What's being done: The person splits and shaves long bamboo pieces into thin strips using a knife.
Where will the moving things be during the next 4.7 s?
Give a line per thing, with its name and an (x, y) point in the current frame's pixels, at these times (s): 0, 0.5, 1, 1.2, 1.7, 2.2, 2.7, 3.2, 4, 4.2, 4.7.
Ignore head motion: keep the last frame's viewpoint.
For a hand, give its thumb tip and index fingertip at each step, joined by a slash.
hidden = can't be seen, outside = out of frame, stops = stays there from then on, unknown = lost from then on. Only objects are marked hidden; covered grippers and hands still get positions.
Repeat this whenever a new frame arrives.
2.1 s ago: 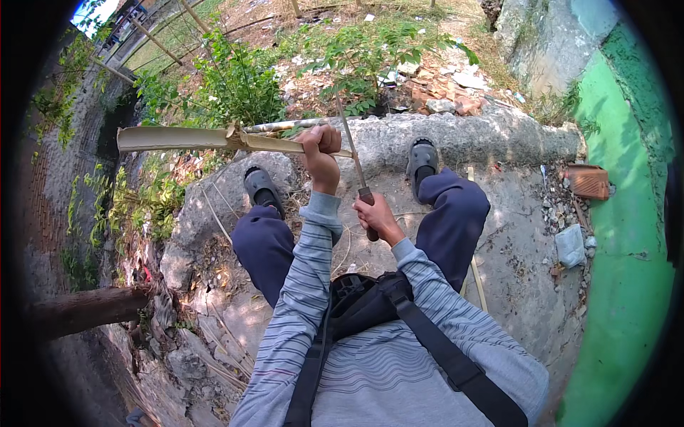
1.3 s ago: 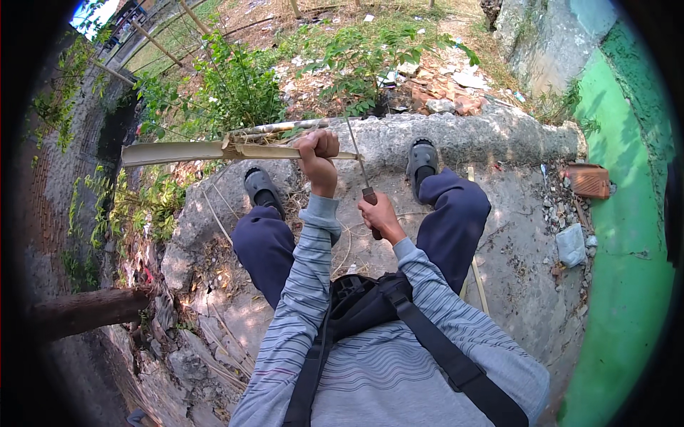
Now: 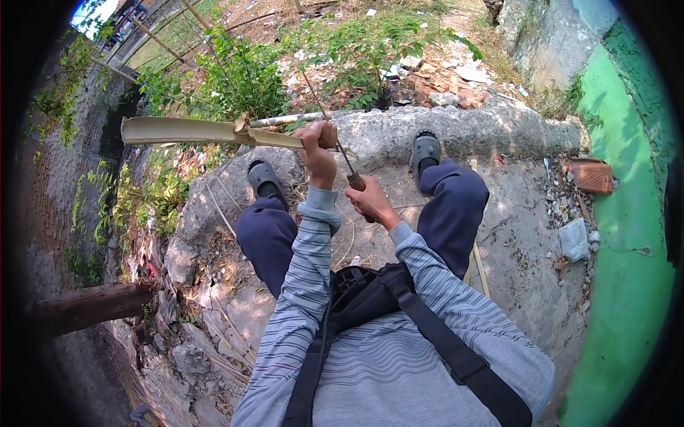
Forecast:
long split bamboo strip: (269, 139) (271, 135) (264, 139) (268, 138) (261, 141) (268, 136) (274, 132) (271, 131) (279, 123) (269, 126) (276, 121)
long knife with wooden handle: (345, 156) (346, 164) (344, 155) (356, 156) (355, 158) (354, 147) (361, 141) (361, 142) (351, 151) (352, 141) (353, 156)
left hand: (315, 123)/(315, 145) (316, 120)/(315, 142) (308, 121)/(309, 142) (316, 120)/(316, 140) (309, 121)/(310, 141) (317, 119)/(316, 139) (323, 117)/(319, 137) (318, 116)/(318, 138) (325, 111)/(323, 133) stops
right hand: (347, 191)/(352, 194) (345, 191)/(350, 197) (343, 191)/(348, 194) (352, 189)/(356, 194) (352, 190)/(357, 196) (350, 184)/(354, 188) (356, 178)/(361, 184) (357, 181)/(362, 185) (350, 185)/(355, 189) (349, 178)/(354, 184) (352, 189)/(356, 193)

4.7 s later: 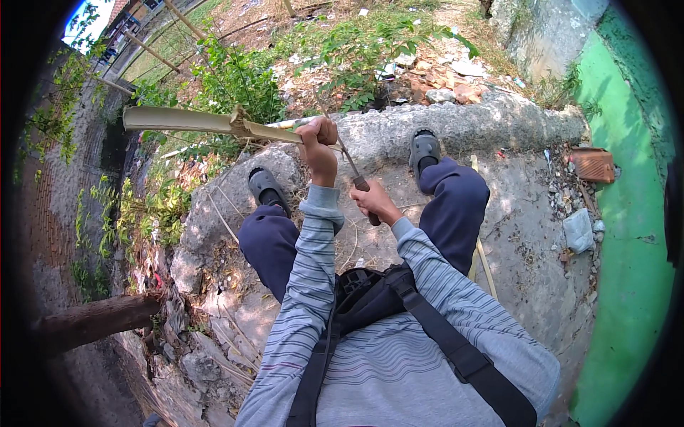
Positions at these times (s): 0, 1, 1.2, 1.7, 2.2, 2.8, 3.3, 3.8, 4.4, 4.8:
long split bamboo strip: (269, 132) (256, 143) (258, 139) (246, 144) (232, 231) (252, 244) (265, 235) (274, 263) (319, 241) (336, 252)
long knife with wooden handle: (349, 160) (361, 161) (355, 153) (361, 162) (376, 149) (389, 106) (396, 107) (391, 103) (312, 198) (330, 216)
left hand: (314, 120)/(315, 141) (301, 124)/(304, 142) (303, 123)/(307, 141) (287, 126)/(293, 145) (170, 263)/(188, 269) (186, 301)/(202, 298) (268, 331)/(253, 321) (280, 266)/(281, 279) (325, 225)/(328, 236) (345, 239)/(344, 245)
right hand: (351, 193)/(355, 197) (357, 189)/(361, 194) (355, 187)/(357, 193) (358, 189)/(361, 195) (361, 173)/(365, 183) (355, 140)/(370, 139) (365, 134)/(380, 133) (369, 137)/(380, 139) (342, 228)/(351, 222) (355, 244)/(362, 239)

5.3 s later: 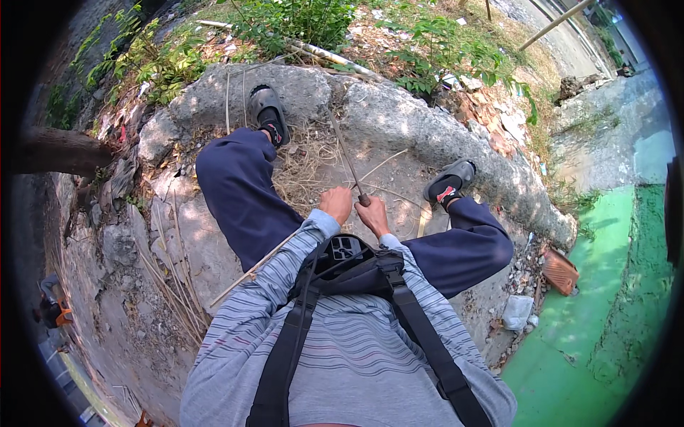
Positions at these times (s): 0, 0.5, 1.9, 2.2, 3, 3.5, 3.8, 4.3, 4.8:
long split bamboo strip: (331, 205) (325, 206) (288, 206) (279, 205) (319, 187) (327, 192) (328, 195) (334, 192) (336, 192)
long knife with wooden handle: (352, 168) (350, 169) (392, 145) (360, 147) (343, 151) (344, 158) (338, 161) (345, 153) (343, 157)
left hand: (345, 198)/(342, 200) (341, 201)/(339, 203) (305, 201)/(294, 207) (295, 201)/(285, 206) (337, 176)/(334, 180) (342, 177)/(341, 185) (341, 184)/(338, 188) (345, 180)/(339, 186) (347, 177)/(344, 188)
right hand: (359, 203)/(363, 206) (358, 205)/(364, 208) (397, 176)/(401, 177) (375, 181)/(378, 180) (361, 186)/(363, 184) (358, 193)/(363, 192) stops

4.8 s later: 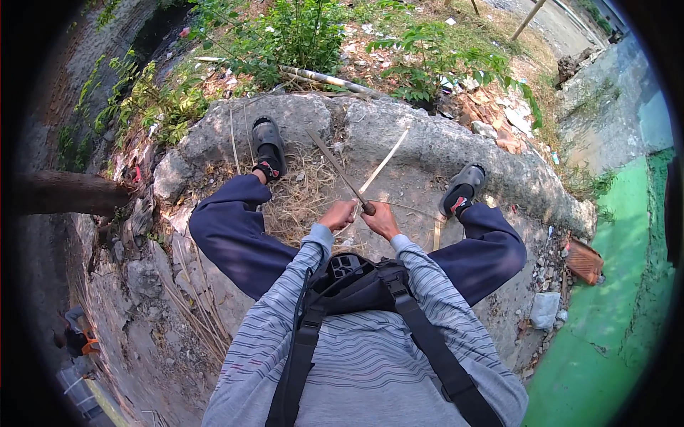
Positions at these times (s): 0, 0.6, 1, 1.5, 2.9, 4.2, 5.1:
long split bamboo strip: (344, 215) (345, 217) (343, 219) (344, 220) (346, 224) (337, 230) (315, 237)
left hand: (353, 198)/(351, 209) (354, 213)/(348, 215) (353, 215)/(346, 218) (352, 218)/(347, 220) (357, 222)/(348, 225) (349, 228)/(340, 232) (328, 236)/(317, 238)

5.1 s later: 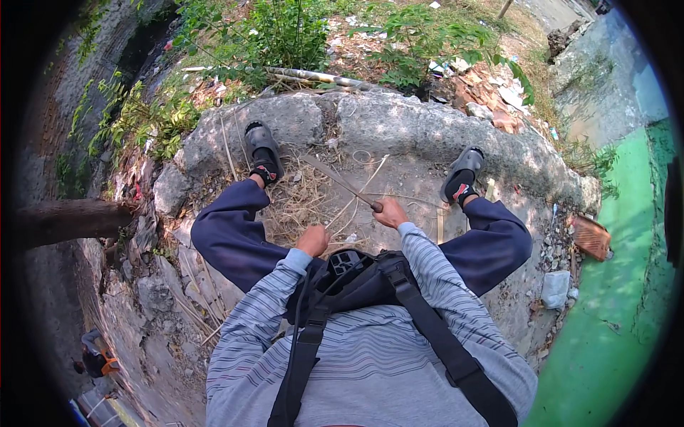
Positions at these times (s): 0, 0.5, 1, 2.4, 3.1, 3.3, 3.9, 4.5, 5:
long split bamboo strip: (317, 236) (307, 244) (295, 246) (279, 248) (233, 228) (229, 211) (249, 155) (244, 172) (268, 172)
long knife with wooden handle: (347, 187) (348, 183) (333, 186) (349, 182) (372, 176) (379, 169) (362, 174) (351, 145) (377, 148)
left hand: (329, 234)/(319, 237) (320, 244)/(312, 245) (310, 242)/(301, 244) (290, 250)/(281, 252) (283, 217)/(266, 212) (281, 203)/(268, 198) (295, 138)/(293, 139) (300, 142)/(298, 143) (334, 147)/(331, 144)
right hand: (376, 211)/(380, 210) (372, 212)/(376, 210) (362, 214)/(364, 212) (378, 207)/(380, 204) (373, 203)/(378, 204) (372, 192)/(380, 195) (359, 187)/(367, 192) (356, 160)/(360, 166) (379, 156)/(374, 168)

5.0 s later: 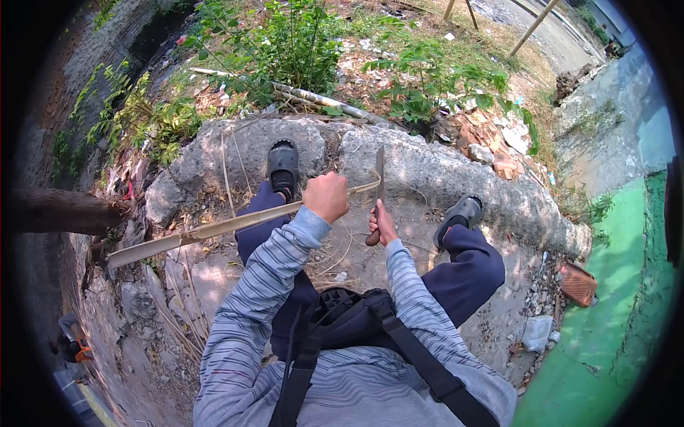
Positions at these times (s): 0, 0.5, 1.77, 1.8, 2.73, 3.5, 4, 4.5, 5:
long split bamboo strip: (267, 215) (244, 200) (250, 188) (245, 190) (276, 175) (257, 172) (268, 172) (270, 164) (270, 163)
long knife with wooden handle: (379, 192) (365, 182) (375, 190) (368, 193) (389, 193) (380, 202) (387, 194) stops
left hand: (338, 197)/(335, 193) (304, 183)/(300, 177) (318, 175)/(311, 168) (314, 175)/(308, 168) (350, 170)/(348, 166) (328, 167)/(324, 162) (344, 167)/(340, 161) (351, 164)/(345, 158) (348, 163)/(344, 155)
right hand: (380, 200)/(374, 212) (362, 207)/(367, 213) (373, 200)/(370, 215) (369, 202)/(369, 217) (392, 203)/(381, 213) (380, 210)/(379, 222) (386, 206)/(381, 218) stops

